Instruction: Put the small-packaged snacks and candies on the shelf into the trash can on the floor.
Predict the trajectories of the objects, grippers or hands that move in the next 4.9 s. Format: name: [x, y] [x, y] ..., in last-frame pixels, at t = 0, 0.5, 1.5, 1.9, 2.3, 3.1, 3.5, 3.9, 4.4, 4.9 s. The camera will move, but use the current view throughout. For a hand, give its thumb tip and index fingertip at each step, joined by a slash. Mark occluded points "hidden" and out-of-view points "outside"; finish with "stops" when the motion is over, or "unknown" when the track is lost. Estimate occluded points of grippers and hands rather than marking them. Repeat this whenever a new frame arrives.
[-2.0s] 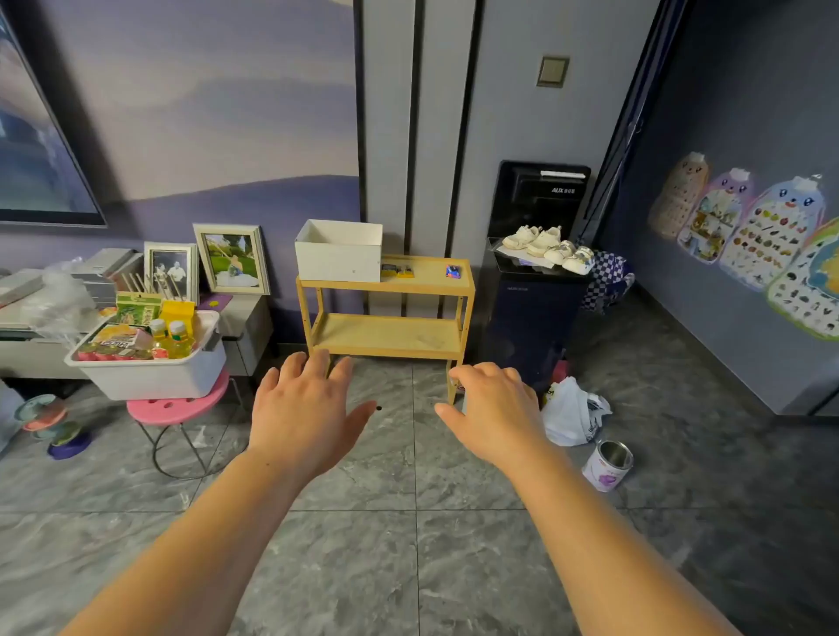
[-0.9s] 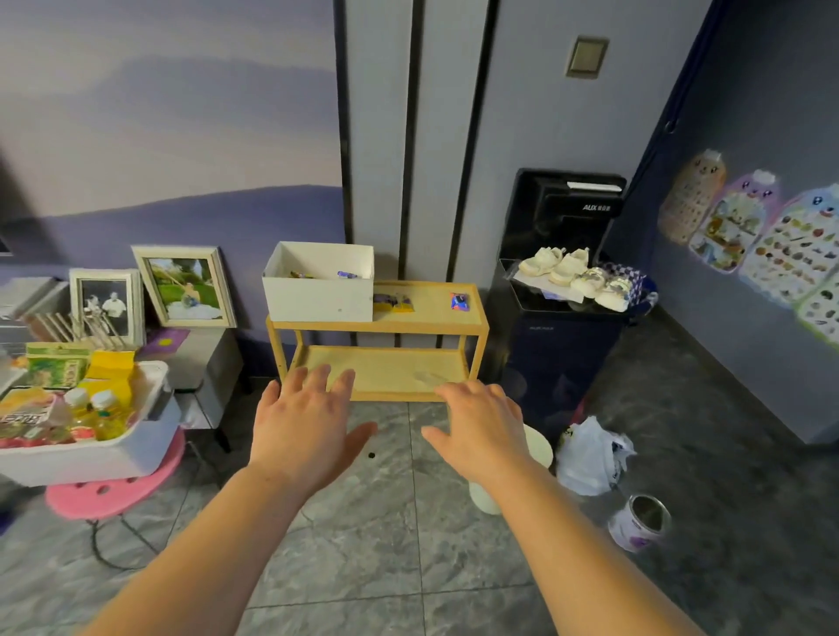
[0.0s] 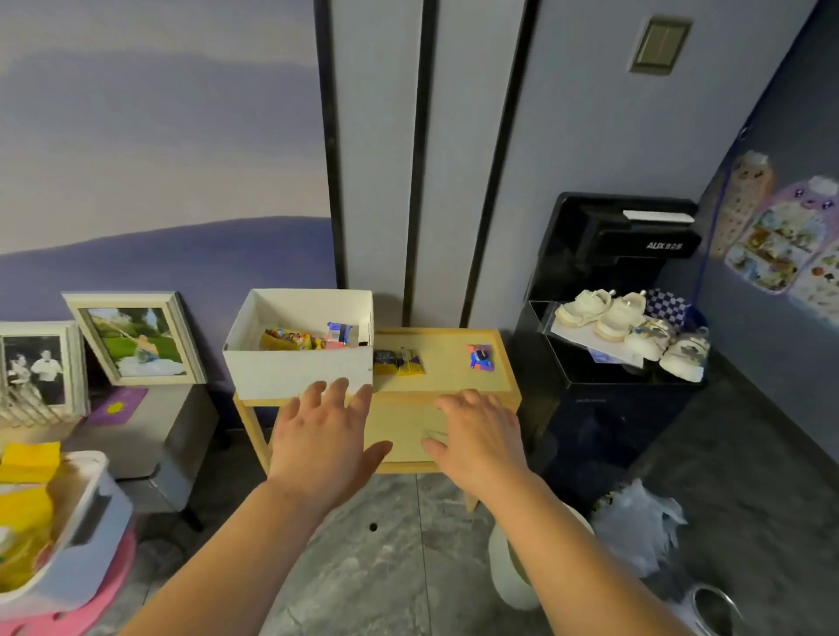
blue and pink candy packet: [481, 357] [481, 357] [481, 357] [477, 346] [477, 352] [475, 353] [494, 351] [574, 422] [606, 479] [579, 479]
clear and yellow snack packet: [410, 362] [410, 362] [410, 362] hidden hidden [403, 351] [446, 344] [543, 406] hidden hidden
left hand: [399, 429]/[372, 366] [433, 360]/[417, 321] [438, 362]/[434, 333] [422, 367]/[429, 342] [422, 379]/[426, 354] [420, 367]/[422, 352] [453, 370]/[460, 351] [554, 423]/[557, 416] [592, 505]/[593, 477] [565, 461]/[563, 431]
right hand: [420, 434]/[433, 397] [451, 364]/[460, 343] [467, 357]/[466, 334] [469, 359]/[460, 341] [468, 367]/[457, 352] [467, 366]/[457, 347] [487, 364]/[479, 341] [570, 439]/[561, 409] [611, 480]/[604, 449] [572, 439]/[565, 415]

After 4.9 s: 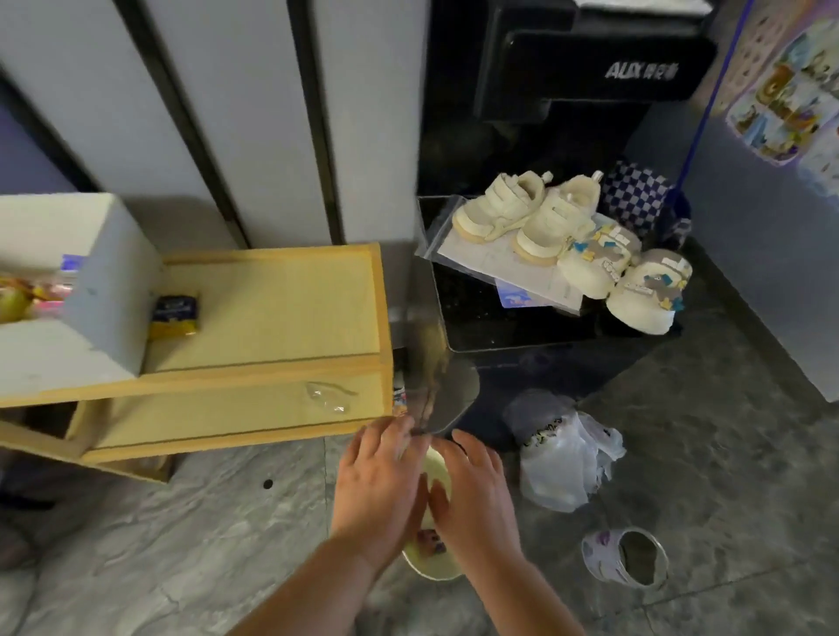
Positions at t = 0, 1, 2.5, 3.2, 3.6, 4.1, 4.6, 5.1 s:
navy and yellow snack packet: [173, 315] [173, 315] [202, 309] [212, 272] [337, 347] [483, 473] hidden hidden
blue candy packet with barcode: [69, 269] [69, 269] [45, 222] [82, 213] [266, 288] [444, 440] [459, 466] hidden
left hand: [420, 501]/[422, 450] [63, 255]/[65, 221] [64, 242]/[80, 207] [108, 241]/[124, 203] [286, 322]/[305, 268] [452, 466]/[469, 423] [478, 477]/[480, 440] [390, 452]/[396, 402]
right hand: [431, 470]/[429, 422] [161, 302]/[164, 264] [182, 330]/[193, 313] [196, 293]/[191, 253] [293, 397]/[315, 339] [460, 491]/[469, 441] [489, 494]/[497, 457] [375, 477]/[395, 411]

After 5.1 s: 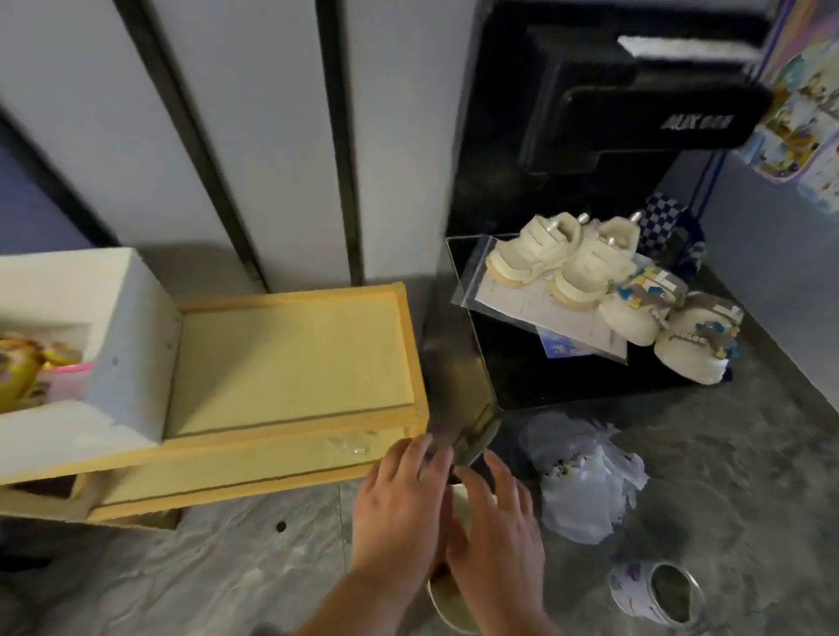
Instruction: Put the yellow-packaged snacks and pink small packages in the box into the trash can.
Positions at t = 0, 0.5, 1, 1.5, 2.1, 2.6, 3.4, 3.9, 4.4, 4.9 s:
bunch of yellow snack sticks: [26, 367] [26, 367] [26, 367] [25, 363] [38, 375] [28, 359] outside [175, 350] [575, 605] [540, 560]
flat pink packet: [68, 382] [68, 382] [68, 382] [68, 382] [34, 385] [20, 376] outside [251, 571] outside outside
left hand: [446, 530]/[448, 473] outside outside [13, 363]/[0, 303] [29, 393]/[18, 323] outside outside [93, 421]/[61, 211] outside/[548, 535] [521, 592]/[526, 520]
right hand: [430, 558]/[447, 482] outside [23, 361]/[28, 305] [36, 392]/[44, 325] [66, 387]/[61, 316] [46, 377]/[45, 303] outside [252, 503]/[336, 246] outside/[688, 594] [553, 633]/[585, 548]

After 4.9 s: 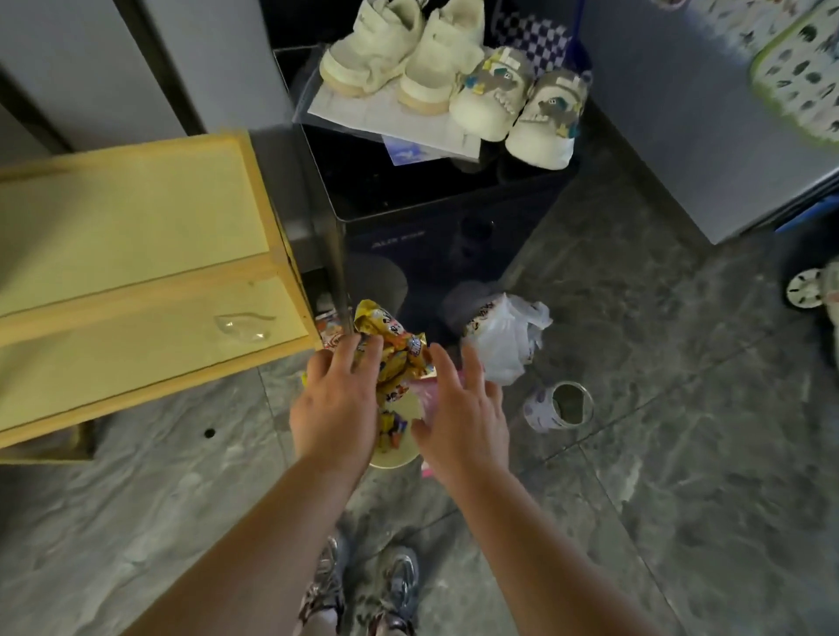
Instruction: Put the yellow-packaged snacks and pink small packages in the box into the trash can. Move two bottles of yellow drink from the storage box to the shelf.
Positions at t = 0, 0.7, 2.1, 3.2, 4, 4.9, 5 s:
bunch of yellow snack sticks: [391, 354] [383, 409] stops
flat pink packet: [427, 414] [403, 416] stops
left hand: [373, 385]/[372, 321] [380, 388]/[376, 350] unknown
right hand: [408, 412]/[432, 334] [400, 387]/[418, 341] unknown

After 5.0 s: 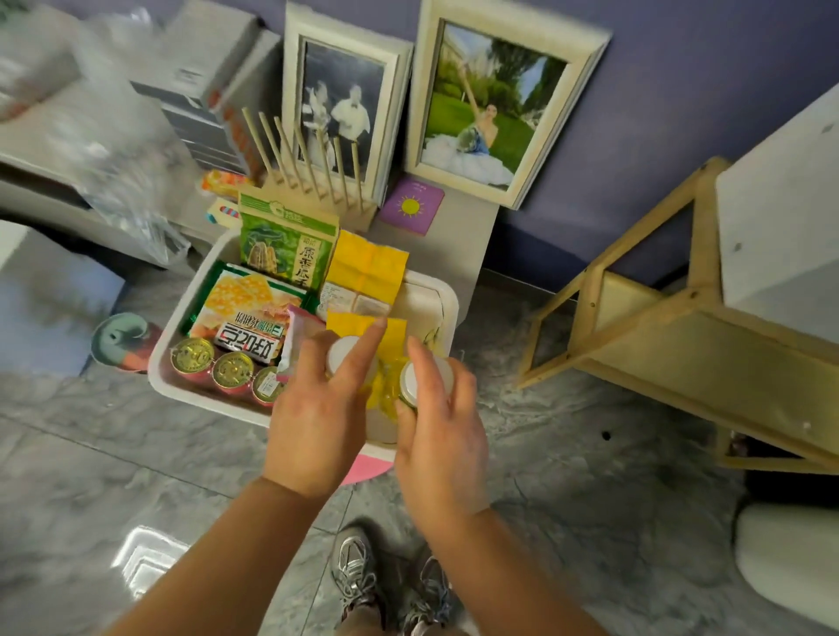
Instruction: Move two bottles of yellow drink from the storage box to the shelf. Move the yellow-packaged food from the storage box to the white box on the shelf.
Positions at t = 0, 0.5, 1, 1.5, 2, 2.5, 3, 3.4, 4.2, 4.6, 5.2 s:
yellow drink bottle with red label: [354, 370] [756, 171] hidden hidden outside outside outside outside outside stops
yellow drink bottle with green neck band: [414, 387] [780, 279] hidden hidden outside outside outside stops
left hand: [372, 388]/[381, 317] [638, 311]/outside unknown
right hand: [384, 422]/[406, 340] [687, 356]/outside unknown

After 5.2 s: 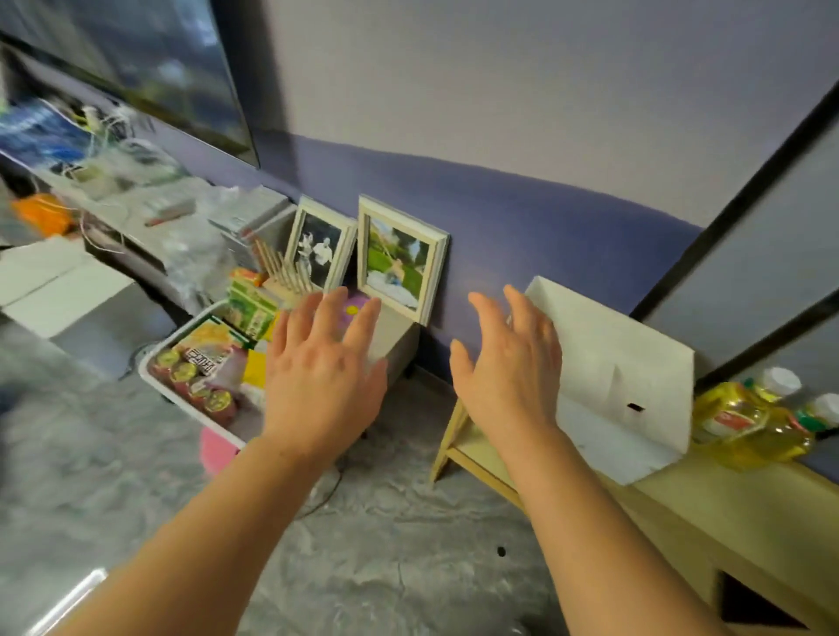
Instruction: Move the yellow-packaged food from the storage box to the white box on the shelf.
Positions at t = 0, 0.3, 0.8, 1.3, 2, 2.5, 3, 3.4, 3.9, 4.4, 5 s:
yellow and white food pouch: [291, 338] [291, 338] [291, 338] [291, 338] [291, 338] [295, 344] [275, 337] [252, 281] [196, 201] [309, 241] [661, 381]
yellow and white food pouch: [256, 371] [256, 371] [256, 371] [256, 371] [256, 371] [262, 378] [255, 359] [236, 316] [183, 253] [280, 296] [739, 496]
left hand: [375, 363]/[365, 304] [242, 336]/[227, 298] [184, 285]/[171, 264] [182, 305]/[183, 273] [274, 350]/[287, 318] [284, 351]/[299, 318] [259, 324]/[282, 313] [221, 284]/[251, 267] [172, 193]/[204, 168] [286, 236]/[318, 195] [644, 340]/[698, 317]
right hand: [455, 335]/[473, 288] [342, 317]/[359, 273] [267, 286]/[275, 254] [241, 322]/[256, 294] [265, 373]/[287, 347] [272, 386]/[286, 364] [273, 361]/[278, 350] [249, 322]/[257, 306] [225, 276]/[231, 218] [325, 334]/[337, 274] [806, 468]/[831, 394]

